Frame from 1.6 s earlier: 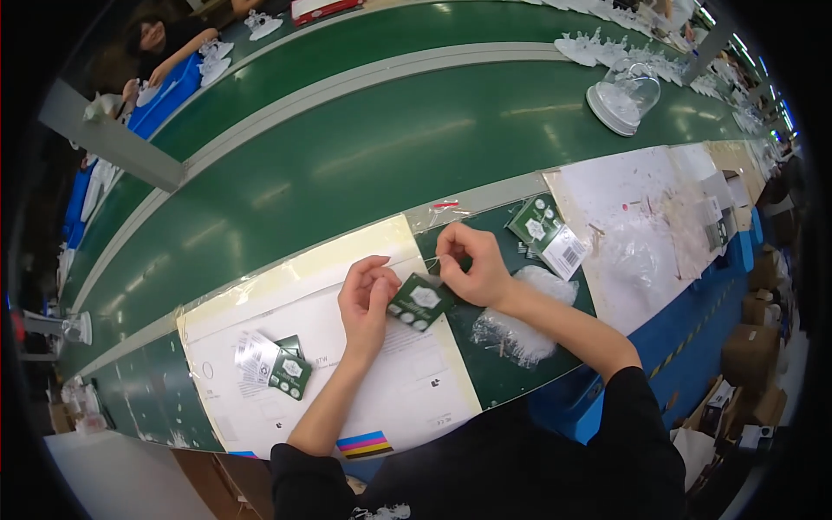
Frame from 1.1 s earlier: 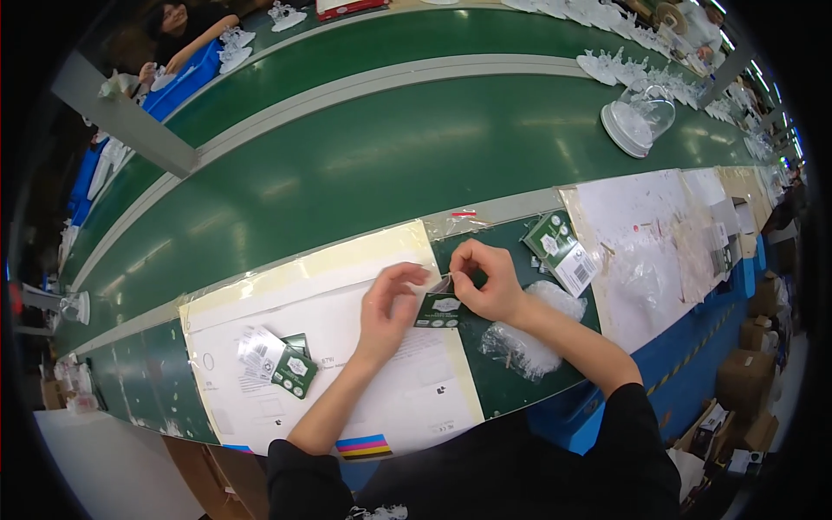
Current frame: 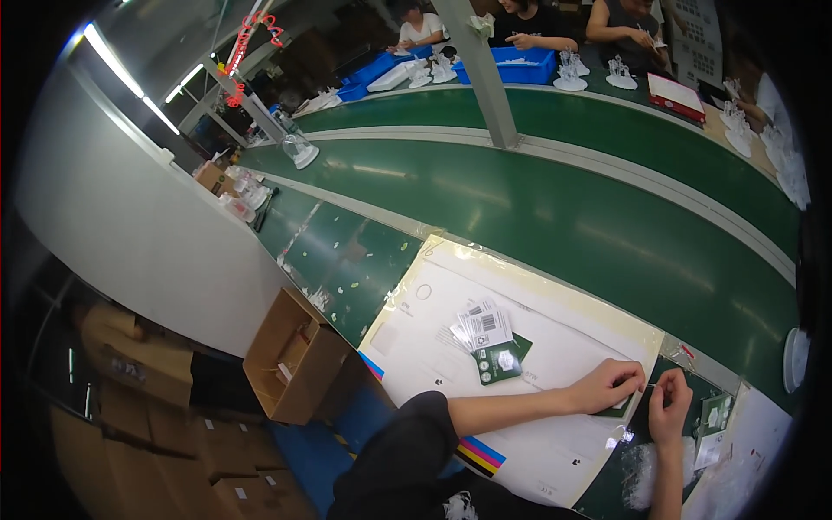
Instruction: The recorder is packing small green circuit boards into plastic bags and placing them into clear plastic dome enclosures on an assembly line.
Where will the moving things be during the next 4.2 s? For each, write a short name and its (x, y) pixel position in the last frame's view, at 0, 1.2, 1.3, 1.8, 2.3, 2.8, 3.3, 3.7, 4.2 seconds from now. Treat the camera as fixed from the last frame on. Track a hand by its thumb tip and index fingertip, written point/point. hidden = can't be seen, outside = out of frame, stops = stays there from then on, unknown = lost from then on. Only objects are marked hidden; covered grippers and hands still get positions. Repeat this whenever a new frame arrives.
left hand: (639, 383)/(637, 389) (636, 385)/(632, 392) (636, 385)/(633, 391) (634, 384)/(632, 390) (635, 385)/(634, 390) (633, 384)/(633, 388) (621, 376)/(622, 382) (623, 373)/(628, 374) (628, 386)/(637, 375)
right hand: (659, 385)/(663, 387) (653, 388)/(658, 390) (654, 389)/(658, 390) (653, 388)/(657, 389) (651, 388)/(656, 390) (651, 389)/(656, 390) (640, 391)/(647, 386) (640, 397)/(650, 389) (649, 398)/(658, 390)

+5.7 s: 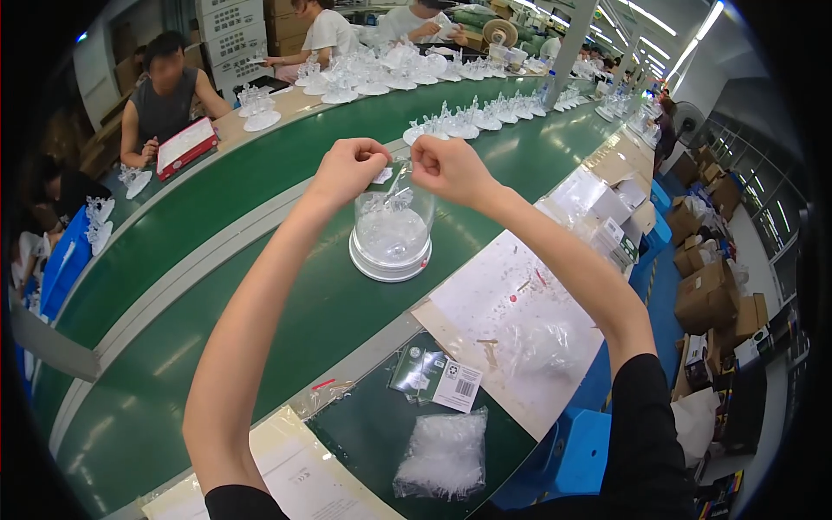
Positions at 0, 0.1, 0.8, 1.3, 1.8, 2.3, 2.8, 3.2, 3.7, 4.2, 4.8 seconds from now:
green and white folded hang tag: (381, 175) (376, 183) (365, 207) (380, 211) (367, 225) (366, 235) (355, 242) (338, 248) (303, 269) (277, 266) (277, 266)
left hand: (380, 160)/(385, 160) (375, 166)/(381, 166) (364, 166)/(365, 159) (367, 176)/(374, 168) (351, 196)/(356, 180) (370, 200)/(364, 185) (360, 199)/(354, 189) (339, 207)/(334, 201) (298, 266)/(284, 221) (337, 482)/(336, 465) (362, 483)/(364, 476)
right hand: (418, 170)/(421, 164) (417, 175)/(422, 168) (401, 172)/(405, 172) (386, 175)/(389, 180) (375, 188)/(380, 191) (379, 193)/(379, 197) (360, 198)/(365, 205) (358, 200)/(363, 208) (377, 212)/(369, 226) (379, 421)/(378, 413) (332, 459)/(328, 453)

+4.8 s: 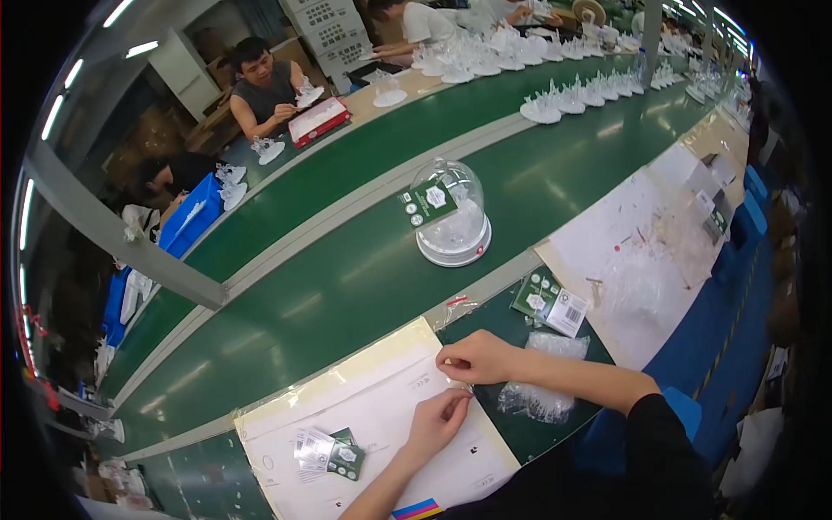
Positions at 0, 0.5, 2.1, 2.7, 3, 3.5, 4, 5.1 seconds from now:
green and white folded hang tag: (331, 455) (331, 455) (331, 455) (330, 450) (328, 458) (401, 459) (481, 443) (467, 430)
left hand: (465, 402)/(468, 396) (467, 406)/(471, 398) (485, 425)/(489, 398) (358, 474)/(329, 454) (334, 480)/(331, 466) (385, 467)/(378, 460) (487, 463)/(476, 433) (453, 432)/(463, 428)
right hand: (445, 371)/(443, 366) (453, 343)/(446, 328) (470, 346)/(470, 342) (458, 329)/(453, 328) (490, 288)/(476, 287) (508, 423)/(494, 398) (488, 431)/(481, 425) (559, 382)/(556, 370)

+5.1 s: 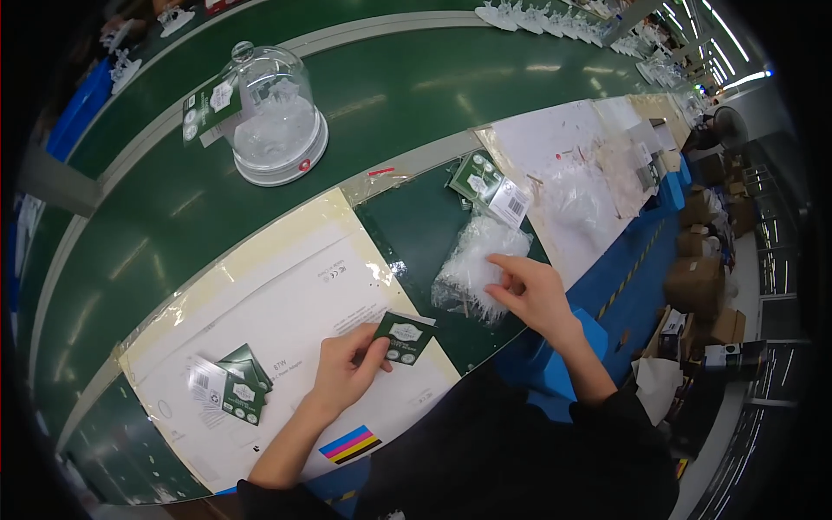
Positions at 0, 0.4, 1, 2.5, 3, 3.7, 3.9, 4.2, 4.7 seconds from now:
green and white folded hang tag: (404, 338) (401, 336) (395, 336) (360, 339) (365, 340) (384, 336) (379, 349) (381, 347) (374, 342)
left hand: (382, 342)/(392, 336) (381, 338)/(385, 321) (379, 335)/(380, 328) (369, 339)/(365, 316) (375, 342)/(371, 318) (385, 345)/(384, 316) (375, 320)/(380, 323) (375, 315)/(376, 324) (353, 310)/(365, 321)
right hand: (500, 284)/(496, 270) (508, 270)/(505, 261) (519, 250)/(513, 244) (390, 324)/(394, 321) (395, 326)/(402, 324) (400, 317)/(408, 315) (395, 327)/(397, 324) (387, 326)/(386, 320) (377, 321)/(380, 318)

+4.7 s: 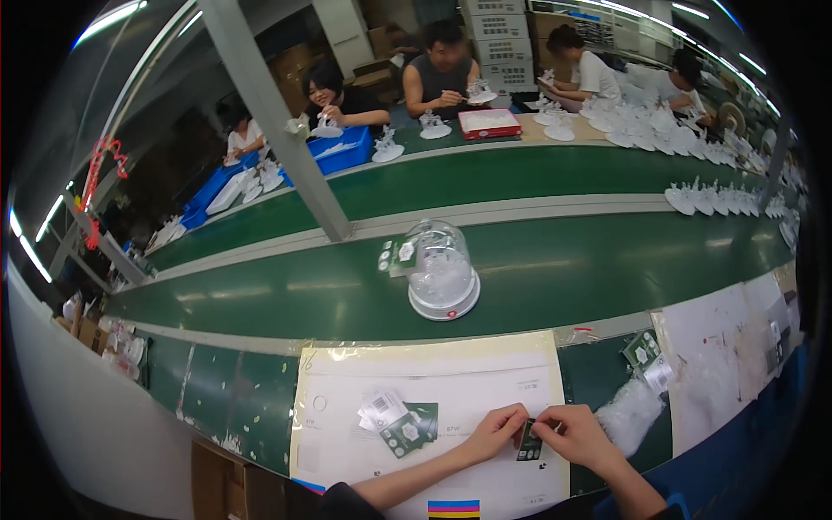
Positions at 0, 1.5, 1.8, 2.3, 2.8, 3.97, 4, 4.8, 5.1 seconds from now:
green and white folded hang tag: (529, 439) (510, 417) (510, 420) (497, 435) (494, 422) (484, 442) (482, 447) (501, 452) (498, 450)
left hand: (523, 415)/(525, 428) (490, 412)/(489, 419) (486, 401)/(489, 400) (484, 395)/(479, 399) (463, 379)/(467, 389) (493, 398)/(496, 400) (495, 401)/(498, 403) (512, 415)/(515, 412) (509, 411)/(510, 409)
right hand: (539, 426)/(541, 425) (520, 403)/(514, 402) (521, 403)/(514, 396) (513, 403)/(509, 398) (508, 395)/(503, 402) (498, 438)/(503, 431) (496, 441)/(502, 434) (523, 412)/(522, 416) (521, 415)/(520, 414)

